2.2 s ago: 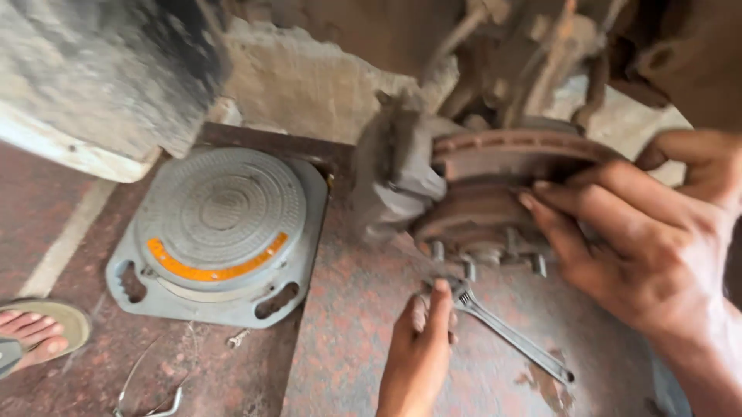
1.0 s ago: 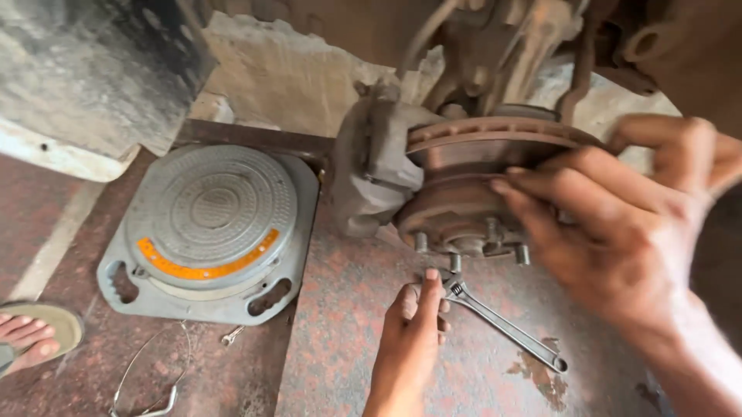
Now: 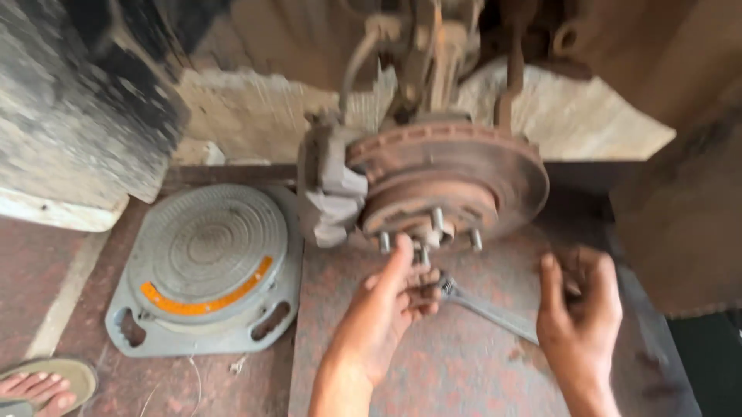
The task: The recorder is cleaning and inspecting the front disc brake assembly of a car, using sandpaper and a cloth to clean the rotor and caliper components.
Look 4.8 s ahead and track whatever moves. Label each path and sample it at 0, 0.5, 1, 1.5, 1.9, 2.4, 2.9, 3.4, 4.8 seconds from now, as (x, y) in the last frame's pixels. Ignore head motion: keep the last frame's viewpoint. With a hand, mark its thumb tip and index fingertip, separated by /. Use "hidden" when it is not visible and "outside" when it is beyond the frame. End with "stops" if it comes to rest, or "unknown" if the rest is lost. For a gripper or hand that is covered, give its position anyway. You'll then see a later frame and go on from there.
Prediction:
folded red and green sandpaper: (572, 285) (486, 241) (518, 235) (553, 229) (506, 193) (473, 167) (548, 217) (524, 199) hidden
rusty brake rotor with hub: (446, 189) (448, 182) (462, 179) (439, 187) stops
left hand: (397, 242)/(427, 262) (363, 244)/(431, 261) (393, 224)/(413, 251) (411, 249)/(414, 288) (381, 280)/(389, 314) (382, 277)/(392, 309) (403, 281)/(401, 296) (389, 262)/(384, 288) (386, 274)/(388, 296)
right hand: (521, 262)/(540, 260) (423, 230)/(494, 254) (468, 226)/(482, 283) (529, 213)/(536, 188) (503, 189)/(511, 175) (446, 193)/(445, 187) (544, 187)/(567, 186) (506, 195)/(535, 137) (503, 223)/(533, 141)

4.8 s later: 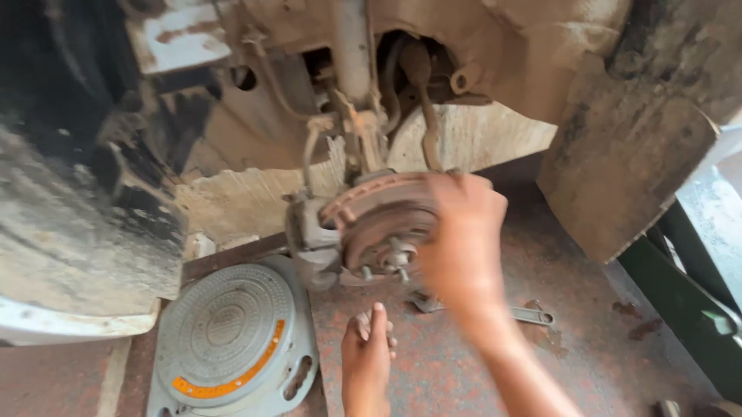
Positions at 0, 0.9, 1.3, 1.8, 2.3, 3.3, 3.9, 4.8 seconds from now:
folded red and green sandpaper: hidden hidden hidden (390, 241) (478, 249) (455, 238) (450, 242) (450, 243)
left hand: (376, 307)/(385, 325) (351, 292)/(399, 279) (352, 274)/(414, 269) (349, 285)/(394, 279) (349, 314)/(372, 319) (396, 342)/(410, 358) (424, 350)/(427, 367) (426, 353)/(426, 374)
right hand: (435, 238)/(430, 174) (357, 247)/(351, 226) (444, 229)/(441, 163) (409, 240)/(407, 173) (477, 279)/(484, 246) (423, 246)/(485, 187) (413, 241)/(490, 184) (413, 234)/(500, 181)

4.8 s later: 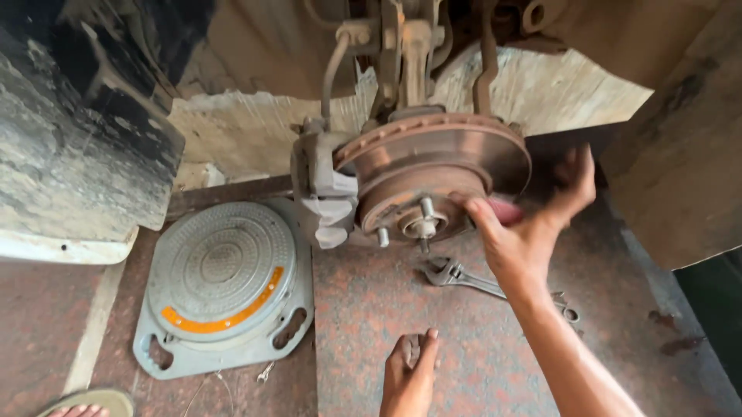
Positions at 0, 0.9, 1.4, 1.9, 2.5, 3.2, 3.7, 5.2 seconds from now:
folded red and green sandpaper: (499, 211) (495, 230) (470, 251) (464, 259) (454, 269) (449, 248) (425, 279) (412, 279)
left hand: (432, 332)/(427, 354) (439, 335)/(435, 354) (384, 344)/(394, 358) (410, 341)/(419, 360) (403, 339)/(412, 357) (397, 346)/(405, 360) (397, 338)/(403, 353) (397, 349)/(401, 355)
right hand: (454, 192)/(586, 143) (472, 214)/(505, 206) (456, 250)/(473, 244) (463, 268)/(462, 254) (454, 270)/(458, 259) (453, 244)/(455, 243) (446, 260)/(444, 269) (403, 275)/(418, 255)

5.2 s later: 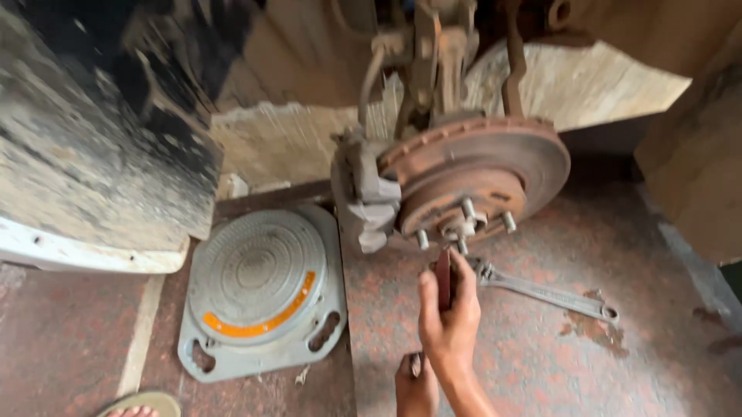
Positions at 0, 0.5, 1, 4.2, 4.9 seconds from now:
folded red and green sandpaper: (444, 278) (449, 256) (430, 252) (390, 277) hidden
right hand: (435, 275)/(448, 255) (442, 264)/(459, 239) (436, 276)/(442, 248) (392, 284)/(398, 252) (447, 244)/(443, 216)

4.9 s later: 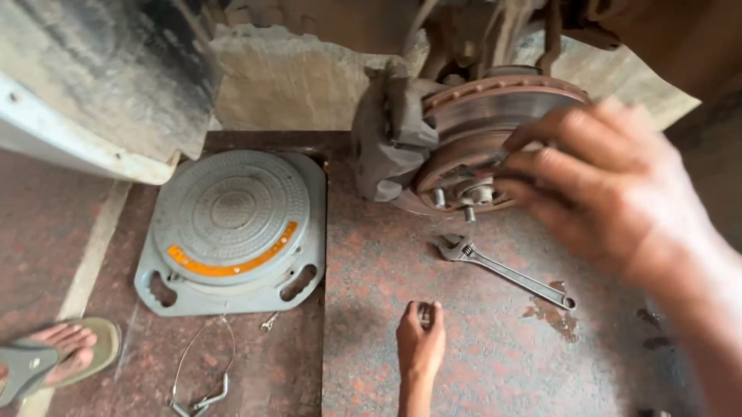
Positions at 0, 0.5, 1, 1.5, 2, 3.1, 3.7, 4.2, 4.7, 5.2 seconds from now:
folded red and green sandpaper: hidden hidden hidden (464, 169) (459, 218) (522, 189) (545, 153) (542, 150) (529, 156) (502, 119)
left hand: (434, 305)/(432, 314) (440, 300)/(439, 314) (443, 296)/(441, 308) (445, 301)/(438, 316) (428, 300)/(424, 311) (439, 305)/(432, 323) (440, 314)/(428, 329) (449, 322)/(434, 332) stops
right hand: (502, 192)/(508, 161) (454, 191)/(449, 166) (456, 191)/(446, 170) (446, 196)/(450, 186) (446, 226)/(458, 201) (513, 195)/(537, 177) (522, 162)/(546, 147) (506, 157)/(540, 156) (496, 158)/(533, 152) (493, 135)/(533, 131)

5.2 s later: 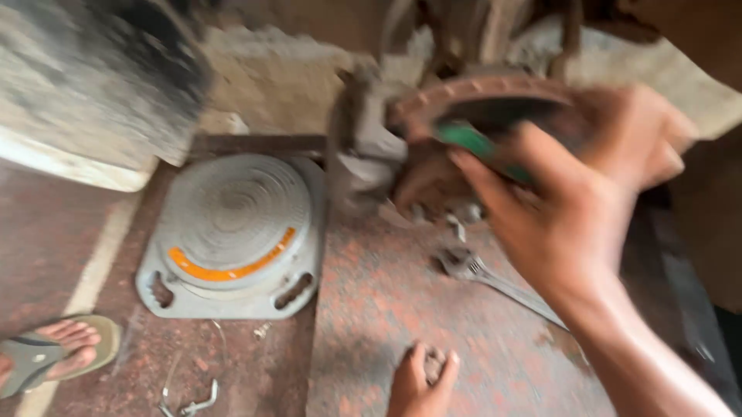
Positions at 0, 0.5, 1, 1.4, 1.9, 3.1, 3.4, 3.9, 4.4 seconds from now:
folded red and green sandpaper: (481, 148) (526, 185) (512, 187) (516, 190) (543, 201) (502, 209) (522, 214) stops
left hand: (453, 355)/(435, 363) (439, 358)/(424, 368) (436, 359)/(422, 366) (442, 357)/(426, 364) (451, 363)/(434, 372) stops
right hand: (471, 166)/(517, 162) (485, 193)/(522, 171) (468, 188)/(514, 178) (510, 204)/(544, 187) (506, 206)/(553, 195) (488, 196)/(506, 211) (502, 194)/(519, 207) (502, 198)/(522, 207) (502, 201)/(521, 209)

